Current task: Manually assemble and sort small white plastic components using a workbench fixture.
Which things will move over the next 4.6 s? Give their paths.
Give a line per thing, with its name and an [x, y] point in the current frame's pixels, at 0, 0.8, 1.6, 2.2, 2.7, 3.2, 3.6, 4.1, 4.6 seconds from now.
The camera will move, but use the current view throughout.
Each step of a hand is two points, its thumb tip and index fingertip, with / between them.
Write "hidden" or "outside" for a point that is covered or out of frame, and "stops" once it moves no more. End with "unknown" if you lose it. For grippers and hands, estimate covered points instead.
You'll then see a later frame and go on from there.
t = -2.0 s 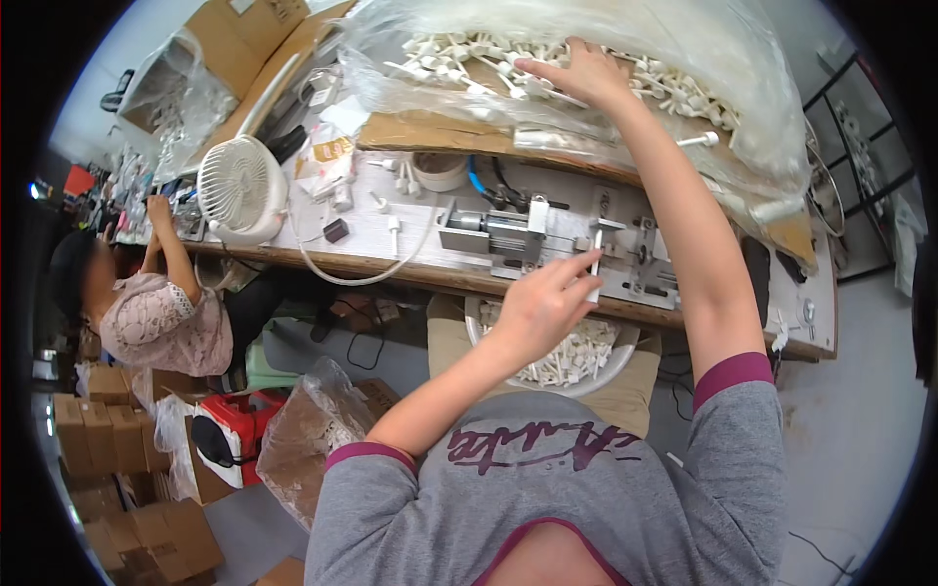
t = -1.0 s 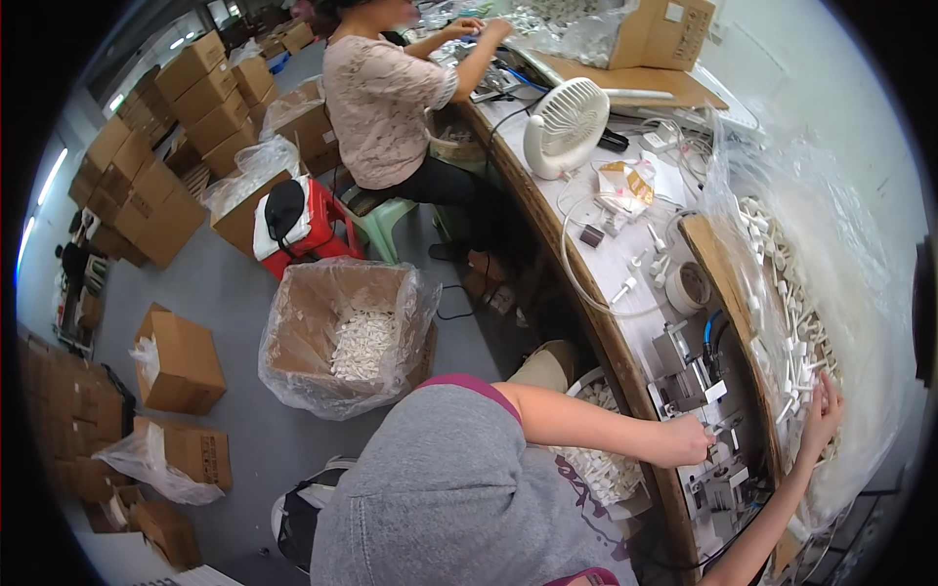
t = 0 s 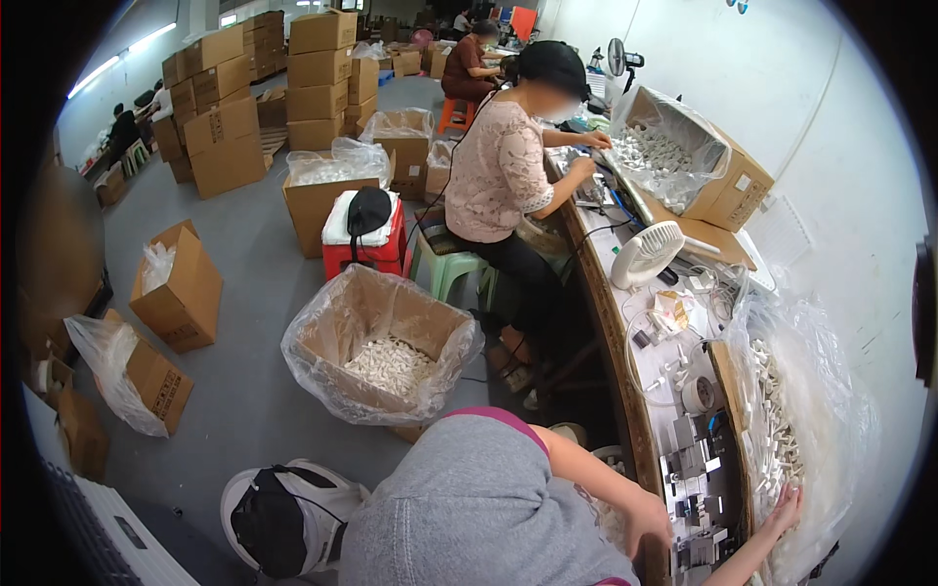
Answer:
white plastic pump stem: hidden [740, 520] [690, 508] [700, 503] hidden hidden hidden hidden hidden
white plastic pump stem: hidden hidden hidden [759, 462] [686, 509] [696, 505] [659, 508] hidden hidden
white plastic pump stem: hidden hidden hidden hidden [761, 471] [752, 515] [692, 507] [698, 508] hidden
white plastic pump stem: hidden hidden hidden hidden hidden hidden hidden [759, 456] [692, 507]
left hand: [618, 561]/[669, 548] [759, 480]/[761, 473] [760, 483]/[763, 469] [755, 474]/[763, 467] [660, 521]/[672, 518] [672, 519]/[686, 513] [772, 450]/[780, 444] [759, 468]/[760, 463] [661, 517]/[676, 517]
right hand: [799, 488]/[799, 484] [730, 529]/[744, 522] [665, 527]/[676, 520] [671, 515]/[682, 513] [754, 482]/[759, 493] [740, 510]/[751, 511] [661, 523]/[672, 520] [701, 507]/[711, 508] [760, 480]/[762, 485]

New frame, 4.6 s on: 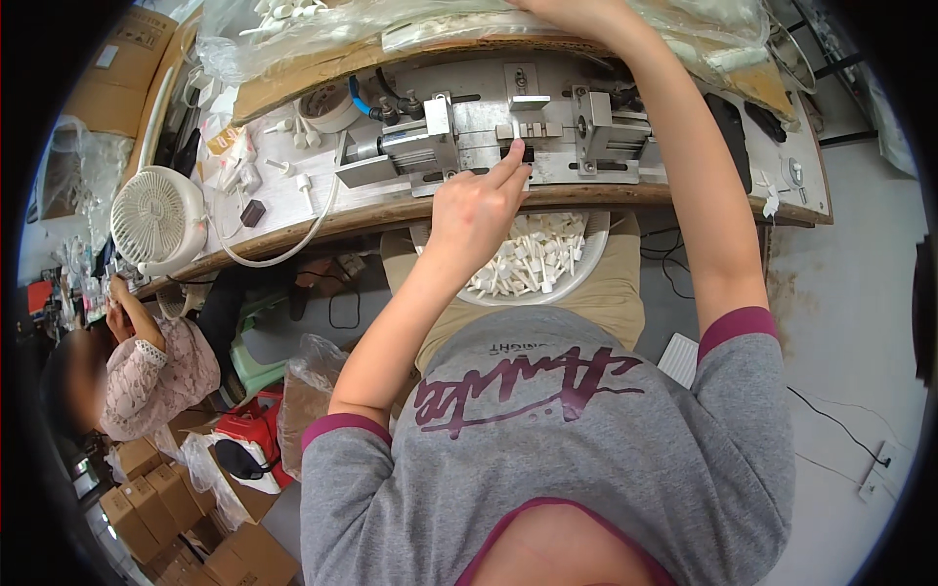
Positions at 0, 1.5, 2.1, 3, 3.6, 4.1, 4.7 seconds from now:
white plastic pump stem: hidden outside [513, 157] [518, 153] hidden hidden hidden
white plastic pump stem: hidden hidden outside [537, 138] [522, 152] hidden hidden
white plastic pump stem: hidden hidden hidden hidden hidden [509, 137] [530, 95]
left hand: [518, 195]/[525, 171] outside [523, 201]/[516, 178] outside outside [516, 186]/[514, 147] [541, 151]/[536, 148]
right hand: outside [538, 72]/[544, 58] [531, 5]/outside [559, 191]/[552, 172] [531, 147]/[537, 116] [604, 1]/outside [624, 3]/outside

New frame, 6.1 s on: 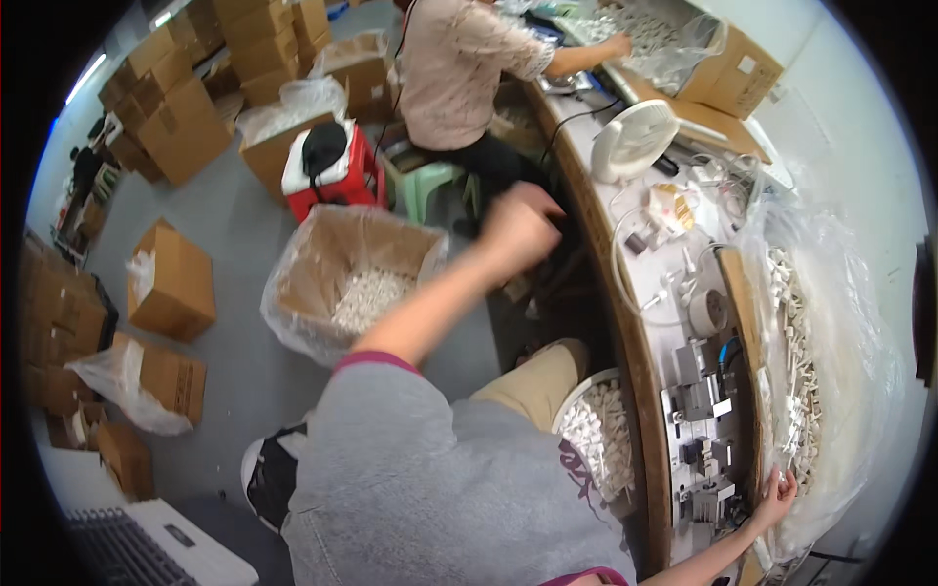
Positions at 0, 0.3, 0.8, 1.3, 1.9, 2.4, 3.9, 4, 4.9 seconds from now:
white plastic pump stem: hidden [300, 175] hidden hidden [659, 391] [664, 414] hidden hidden hidden
left hand: [557, 287]/[562, 274] [301, 176]/[284, 165] [340, 179]/[340, 175] [558, 301]/[565, 281] [650, 395]/[660, 382] [669, 412]/[677, 405] [720, 431]/[732, 424] [727, 425]/[739, 417] [779, 401]/[784, 396]
right hand: [777, 470]/[786, 469] [767, 448]/[777, 445] [774, 456]/[785, 454] [773, 459]/[784, 458] [784, 456]/[791, 456] [786, 448]/[810, 446] [771, 468]/[779, 466] [771, 466]/[779, 463] [660, 464]/[677, 463]

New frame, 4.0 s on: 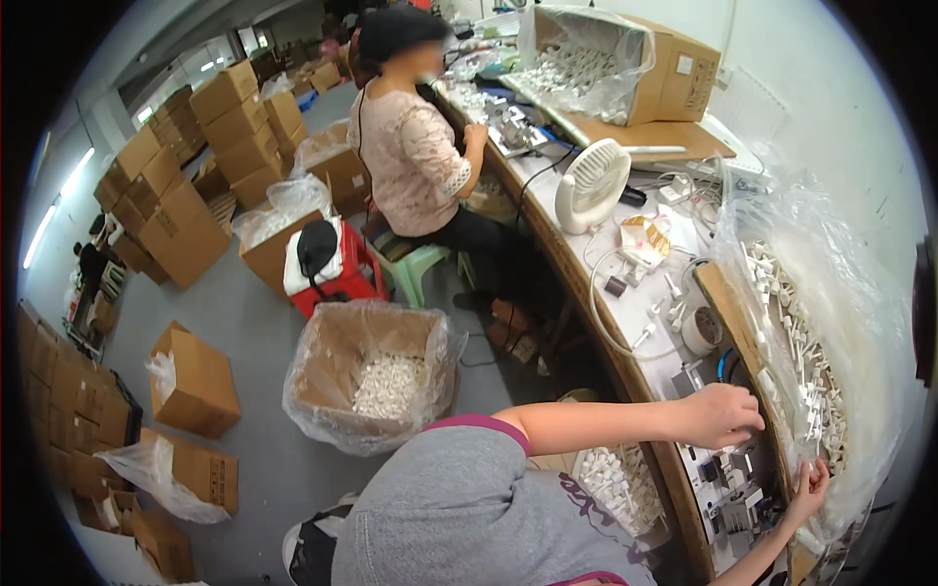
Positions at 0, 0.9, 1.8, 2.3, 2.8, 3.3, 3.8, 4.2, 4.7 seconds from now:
white plastic pump stem: hidden [805, 399] [726, 464] [727, 458] [678, 479] hidden hidden hidden hidden
white plastic pump stem: hidden hidden [821, 442] [801, 460] [721, 464] [717, 473] hidden hidden hidden
white plastic pump stem: hidden hidden hidden hidden hidden [789, 411] [664, 343] [544, 288] [333, 275]
left hand: [739, 441]/[750, 430] [796, 400]/[801, 393] [696, 480]/[713, 472] [688, 481]/[703, 476] [811, 388]/[813, 370] [779, 427]/[793, 414] [686, 489]/[702, 483] [547, 306]/[543, 294] [341, 274]/[334, 272]
right hand: [807, 464]/[816, 459] [683, 492]/[700, 487] [818, 443]/[827, 433] [795, 460]/[800, 455] [692, 489]/[701, 484] [735, 466]/[741, 464] [800, 393]/[817, 377] [762, 307]/[770, 269] [736, 404]/[738, 382]

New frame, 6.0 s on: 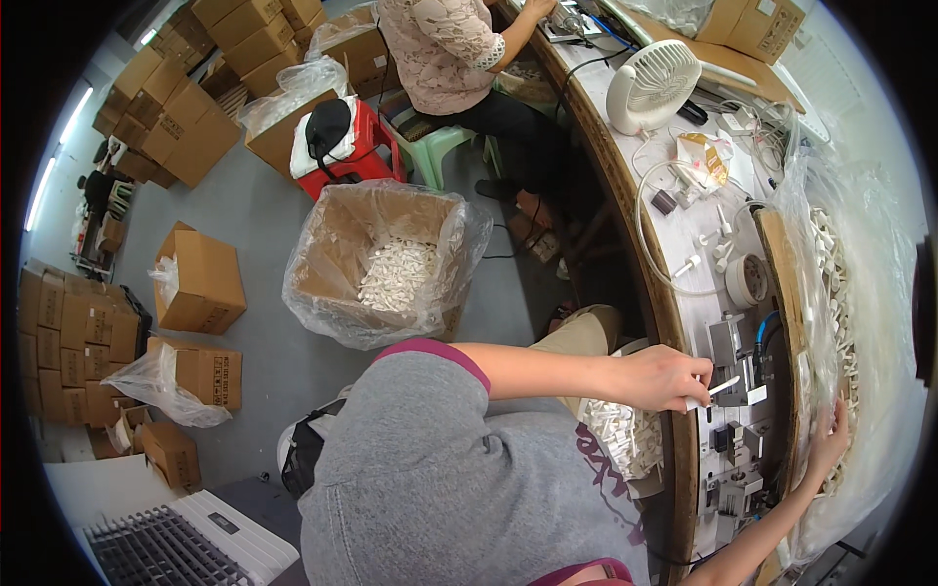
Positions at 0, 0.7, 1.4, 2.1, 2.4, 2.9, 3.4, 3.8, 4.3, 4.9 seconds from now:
white plastic pump stem: [711, 391] [735, 432] [737, 430] hidden hidden hidden hidden hidden hidden hidden
white plastic pump stem: hidden hidden [815, 444] [727, 470] [714, 450] [720, 452] [727, 447] [732, 442] [740, 436] [738, 443]
white plastic pump stem: hidden hidden hidden hidden hidden hidden [846, 427] [817, 440] [751, 421] [728, 431]
left hand: [684, 412]/[700, 404] [697, 444]/[718, 444] [698, 441]/[708, 441] [824, 429]/[830, 426] [810, 406]/[812, 403] [827, 396]/[829, 393] [835, 453]/[835, 444] [799, 459]/[804, 446] [726, 443]/[749, 431] [703, 444]/[728, 438]
right hand: [828, 409]/[838, 398] [813, 420]/[828, 418] [811, 442]/[819, 436] [706, 471]/[722, 466] [701, 453]/[729, 440] [709, 448]/[741, 432] [824, 448]/[836, 460] [753, 464]/[770, 462] [695, 449]/[715, 446] [795, 450]/[796, 450]

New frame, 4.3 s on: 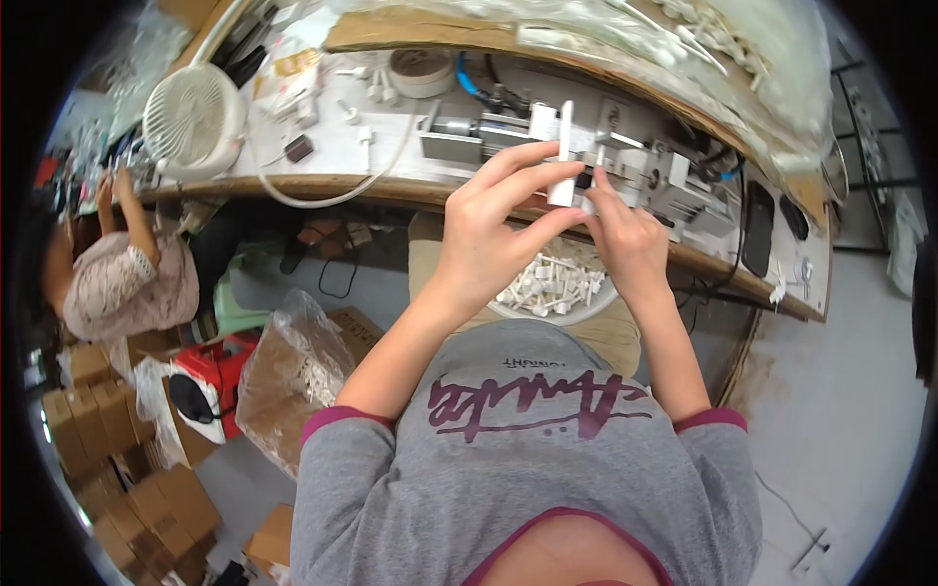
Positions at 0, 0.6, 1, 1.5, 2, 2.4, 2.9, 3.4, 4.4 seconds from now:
white plastic pump stem: [563, 158] [570, 185] [596, 155] hidden hidden hidden hidden hidden hidden
white plastic pump stem: hidden hidden [658, 54] [642, 122] [596, 167] [599, 152] hidden hidden hidden
white plastic pump stem: hidden hidden hidden [657, 126] [674, 183] [657, 184] [588, 155] hidden hidden
left hand: [571, 209]/[575, 168] [567, 226]/[577, 193] [581, 217]/[587, 197] [629, 207]/[630, 162] [586, 220]/[596, 198] [600, 217]/[609, 187] [580, 210]/[591, 189] [593, 210]/[587, 203] [525, 154]/[492, 122]
right hand: [587, 217]/[595, 194] [660, 100]/[664, 95] [645, 52]/[660, 43] [653, 137]/[639, 161] [675, 176]/[654, 166] [661, 172]/[648, 171] [684, 40]/[699, 25] [684, 44]/[684, 33] [650, 79]/[632, 58]

